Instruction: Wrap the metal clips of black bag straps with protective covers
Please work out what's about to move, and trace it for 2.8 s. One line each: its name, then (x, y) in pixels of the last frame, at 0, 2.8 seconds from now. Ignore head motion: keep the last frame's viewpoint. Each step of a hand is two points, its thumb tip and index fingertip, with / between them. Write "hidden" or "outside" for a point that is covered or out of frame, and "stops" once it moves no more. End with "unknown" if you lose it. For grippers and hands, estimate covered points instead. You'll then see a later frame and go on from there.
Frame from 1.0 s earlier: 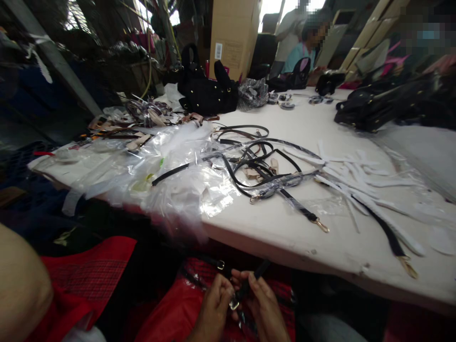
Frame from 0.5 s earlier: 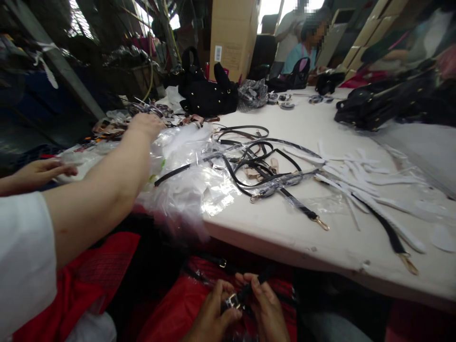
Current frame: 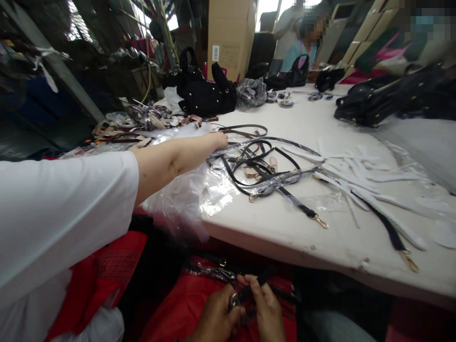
left hand: (240, 311)/(243, 304) (245, 289)/(251, 296)
right hand: (254, 278)/(246, 277) (254, 317)/(242, 314)

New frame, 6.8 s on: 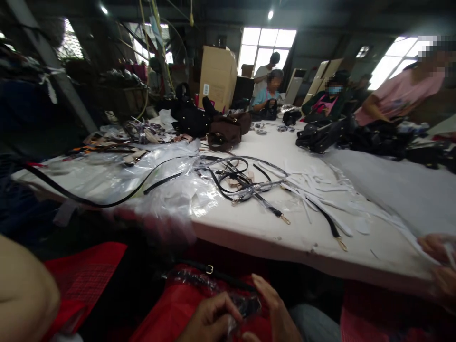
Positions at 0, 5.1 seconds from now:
black bag strap with metal clips and clear plastic sleeve: (241, 307) (223, 208)
left hand: (239, 316)/(236, 323) (188, 174)/(196, 176)
right hand: (244, 325)/(251, 289) (238, 183)/(225, 175)

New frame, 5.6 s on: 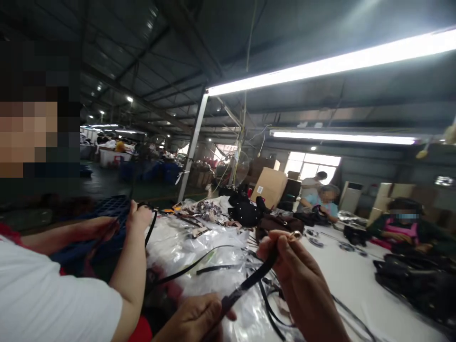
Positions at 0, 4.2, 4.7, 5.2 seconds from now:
black bag strap with metal clips and clear plastic sleeve: (246, 284) outside outside outside
left hand: (166, 201)/(162, 218) outside unknown

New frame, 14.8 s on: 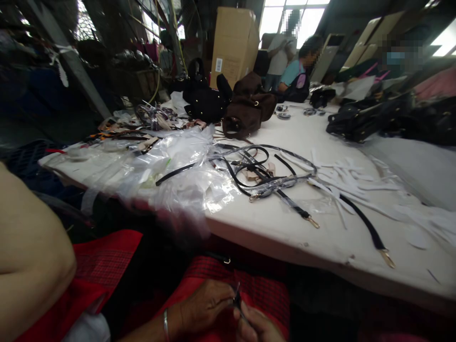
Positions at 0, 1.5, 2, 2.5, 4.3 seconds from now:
black bag strap with metal clips and clear plastic sleeve: (238, 299) (277, 280) (263, 266) (257, 271) (272, 263)
left hand: (236, 299)/(235, 316) (268, 255)/(277, 298) (269, 262)/(274, 271) (254, 287)/(258, 286) (264, 250)/(277, 265)

